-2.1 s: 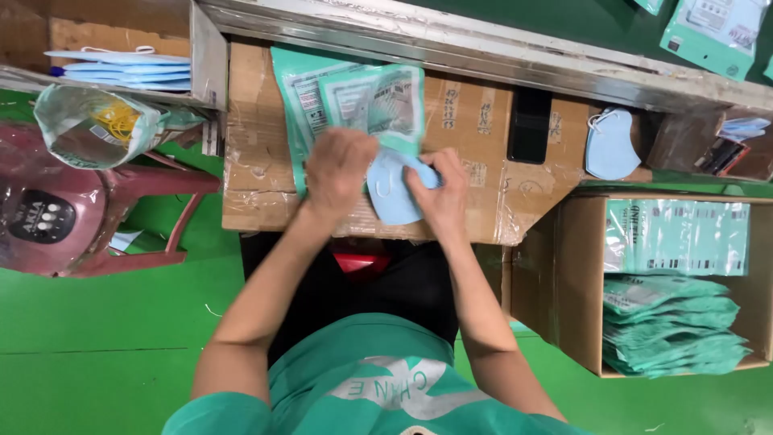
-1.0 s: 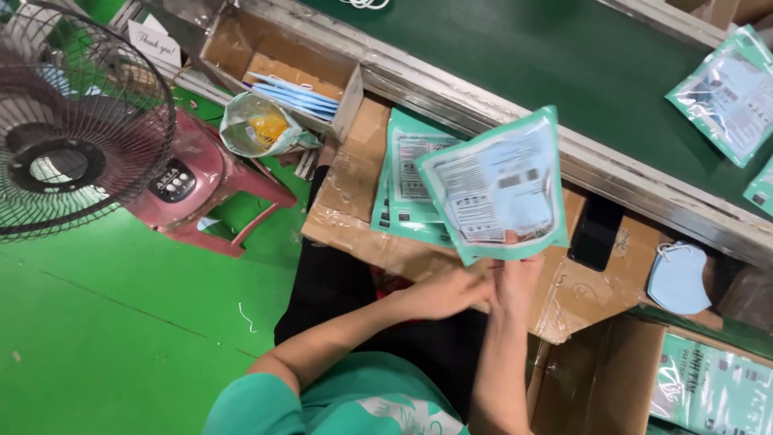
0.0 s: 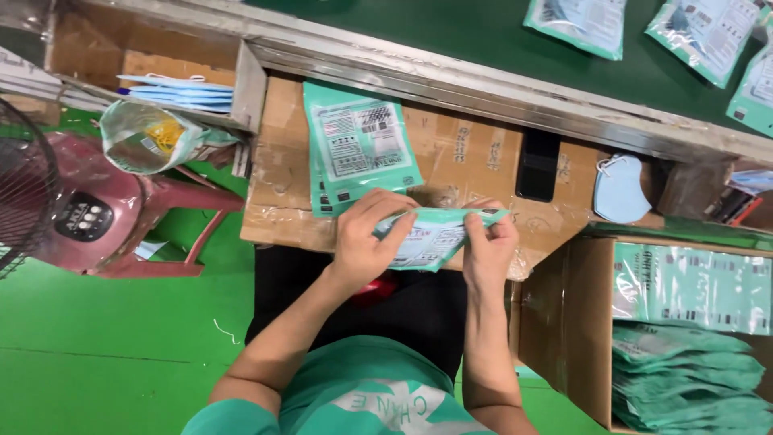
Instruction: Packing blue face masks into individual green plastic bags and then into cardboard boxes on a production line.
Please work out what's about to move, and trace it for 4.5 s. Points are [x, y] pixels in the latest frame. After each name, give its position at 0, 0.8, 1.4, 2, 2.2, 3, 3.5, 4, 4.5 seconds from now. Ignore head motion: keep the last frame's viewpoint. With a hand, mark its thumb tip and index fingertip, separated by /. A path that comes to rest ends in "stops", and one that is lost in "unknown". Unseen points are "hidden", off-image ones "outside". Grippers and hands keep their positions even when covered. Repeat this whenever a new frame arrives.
green plastic mask bag: [435, 236] [586, 35] hidden hidden hidden hidden [630, 57] stops
stack of blue face masks: hidden outside [490, 173] [498, 209] [496, 212] [498, 200] [412, 193] [433, 200] [410, 184]
green plastic mask bag: [360, 143] [360, 143] [360, 143] [360, 143] [360, 143] [367, 138] [370, 141] [422, 134] [362, 130]
left hand: [413, 217]/[411, 211] [379, 25]/outside [500, 196]/[516, 183] [472, 242]/[470, 176] [473, 246]/[470, 178] [377, 188]/[385, 173] [387, 173]/[383, 170] [410, 196]/[405, 189] [389, 193]/[380, 178]
right hand: [471, 215]/[474, 215] [518, 130]/[512, 109] [502, 203]/[531, 169] [476, 226]/[542, 187] [472, 229]/[538, 186] [513, 210]/[520, 196] [425, 183]/[424, 176] [451, 186]/[457, 177] [422, 216]/[413, 204]

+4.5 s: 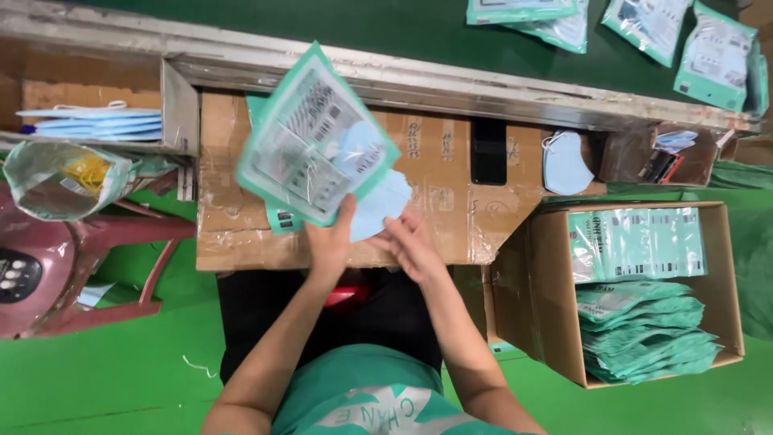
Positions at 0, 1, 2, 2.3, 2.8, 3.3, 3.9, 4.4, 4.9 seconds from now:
stack of blue face masks: [372, 187] [399, 222] [398, 230] [388, 239] [387, 221] hidden hidden hidden hidden
green plastic mask bag: [314, 139] [381, 221] [385, 230] [383, 239] [393, 216] [510, 52] [608, 55] stops
stack of blue face masks: hidden outside hidden hidden hidden outside [474, 203] [447, 203] [437, 194]
left hand: [352, 200]/[341, 186] [364, 211]/[363, 202] [363, 215]/[365, 209] [386, 226]/[386, 219] [392, 208]/[387, 197] [280, 9]/outside [431, 207]/[448, 161] [434, 229]/[424, 164] [400, 206]/[395, 173]
right hand: [388, 219]/[377, 207] [445, 203]/[447, 197] [436, 209]/[439, 212] [419, 222]/[417, 223] [407, 210]/[409, 199] [440, 158]/[435, 134] [451, 199]/[468, 178] [429, 218]/[477, 174] [453, 206]/[456, 190]

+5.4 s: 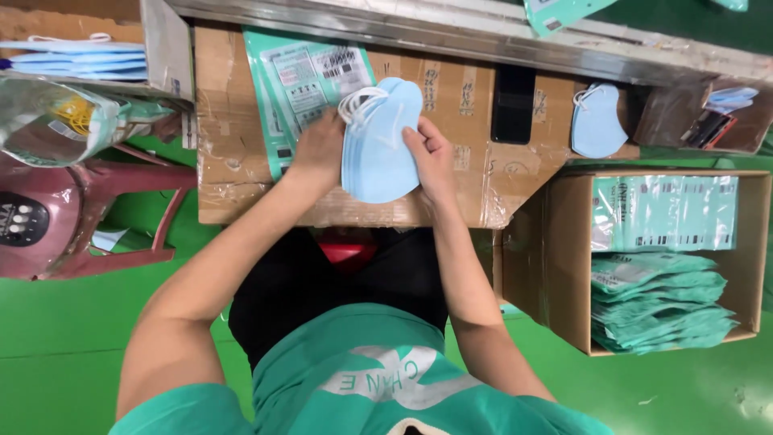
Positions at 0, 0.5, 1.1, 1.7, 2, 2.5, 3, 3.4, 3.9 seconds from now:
stack of blue face masks: [382, 143] [384, 148] [402, 161] [409, 116] [404, 144] [391, 202] [403, 207] [385, 197] hidden
green plastic mask bag: [316, 87] [310, 92] [365, 95] [390, 104] [451, 149] [469, 195] [496, 206] [470, 196] [601, 1]
left hand: [343, 140]/[349, 119] [350, 131]/[356, 119] [365, 150]/[347, 128] [405, 190]/[407, 174] [399, 187]/[404, 157] [355, 165]/[360, 151] [388, 185]/[390, 175] [371, 172]/[372, 168] [283, 147]/[263, 117]
right hand: [407, 131]/[402, 115] [398, 135]/[398, 118] [417, 146]/[426, 125] [416, 159]/[408, 160] [414, 182]/[426, 158] [454, 166]/[456, 164] [427, 179]/[431, 176] [407, 191]/[408, 170] [475, 89]/[467, 63]

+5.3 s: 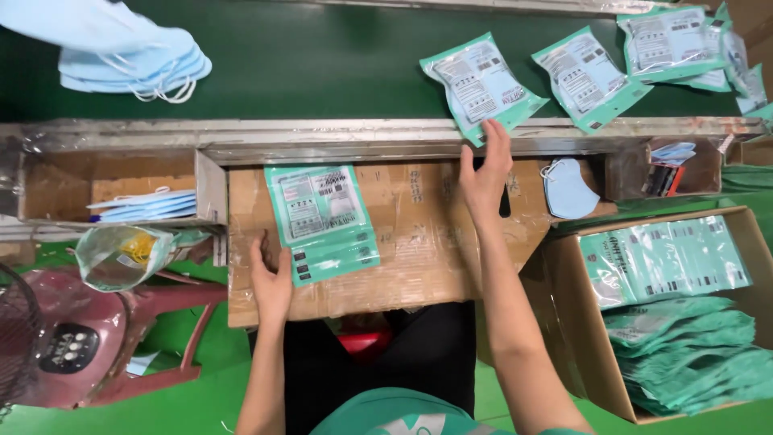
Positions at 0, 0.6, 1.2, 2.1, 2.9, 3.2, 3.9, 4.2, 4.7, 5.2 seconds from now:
stack of blue face masks: [130, 58] [130, 58] [230, 85] [440, 239] [431, 248] [431, 257] [396, 234] [400, 236] [393, 244] [390, 233]
green plastic mask bag: [321, 217] [312, 219] [305, 218] stops
pile of green plastic bags: [321, 224] [313, 225] [304, 221] stops
left hand: [285, 248]/[261, 230] [292, 244]/[266, 227] [283, 115]/[232, 60] [421, 273]/[405, 202] [427, 269]/[417, 224] [429, 271]/[412, 219] [406, 252]/[395, 231] [418, 270]/[399, 234] [405, 254]/[393, 242] [353, 236]/[355, 241]
right hand: [465, 149]/[486, 121] [345, 240]/[360, 198] [396, 218]/[391, 205] [436, 262]/[454, 211] [422, 267]/[466, 215] [426, 267]/[466, 215] [415, 240]/[420, 236] [421, 239]/[423, 238] [424, 250]/[426, 250] [499, 235]/[481, 222]

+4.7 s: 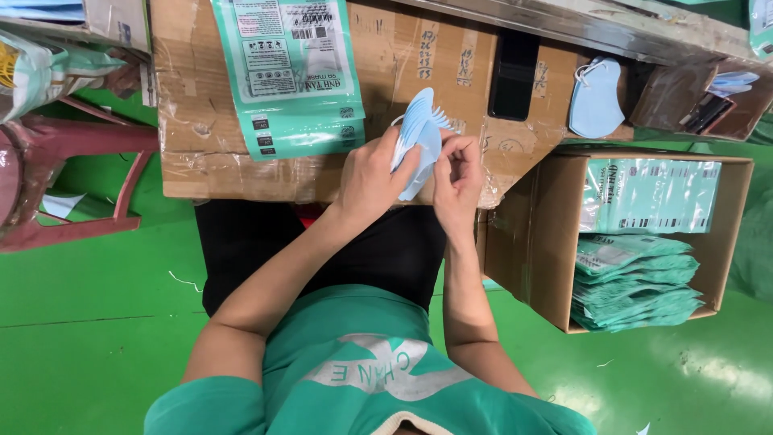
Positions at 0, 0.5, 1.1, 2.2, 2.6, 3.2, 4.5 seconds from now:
stack of blue face masks: [418, 139] [407, 122] [402, 120] [389, 116] [432, 112] [459, 142] [367, 133]
left hand: [417, 151]/[405, 131] [354, 109]/[355, 117] [351, 107]/[354, 117] [354, 112]/[357, 110] [415, 144]/[409, 121] [432, 181]/[424, 107] [322, 111]/[331, 98]
right hand: [440, 152]/[443, 153] [527, 155]/[512, 132] [514, 150]/[499, 132] [436, 165]/[443, 152] [440, 165]/[433, 136] [433, 168]/[489, 118] [378, 119]/[376, 109]

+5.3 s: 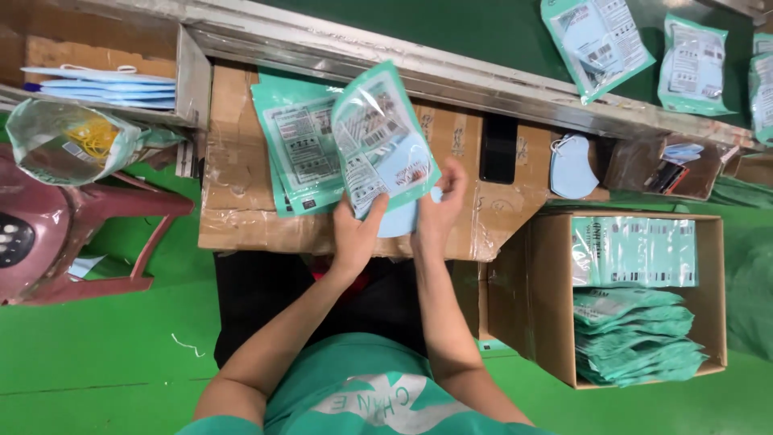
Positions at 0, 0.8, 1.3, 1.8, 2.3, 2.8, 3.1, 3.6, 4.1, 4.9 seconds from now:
stack of blue face masks: [396, 187] [392, 216] [389, 235] [414, 232] [403, 226] hidden hidden hidden hidden hidden
green plastic mask bag: [380, 139] [416, 196] [467, 222] [480, 203] [459, 199] [642, 53] [606, 66] stops
stack of blue face masks: hidden outside outside outside outside outside [398, 51] [454, 191] [459, 187] [444, 197]
left hand: [382, 199]/[373, 184] [395, 212]/[399, 195] [362, 202]/[363, 192] [395, 210]/[394, 202] [400, 195]/[397, 189] outside [415, 74]/[419, 64] [428, 226]/[421, 150] [434, 228]/[430, 167] [422, 208]/[414, 156]
right hand: [415, 179]/[433, 165] [397, 227]/[407, 206] [444, 198]/[446, 196] [450, 208]/[447, 208] [416, 206]/[419, 199] [446, 159]/[442, 135] [469, 165]/[499, 128] [429, 221]/[467, 164] [434, 224]/[490, 166] [434, 214]/[469, 174]

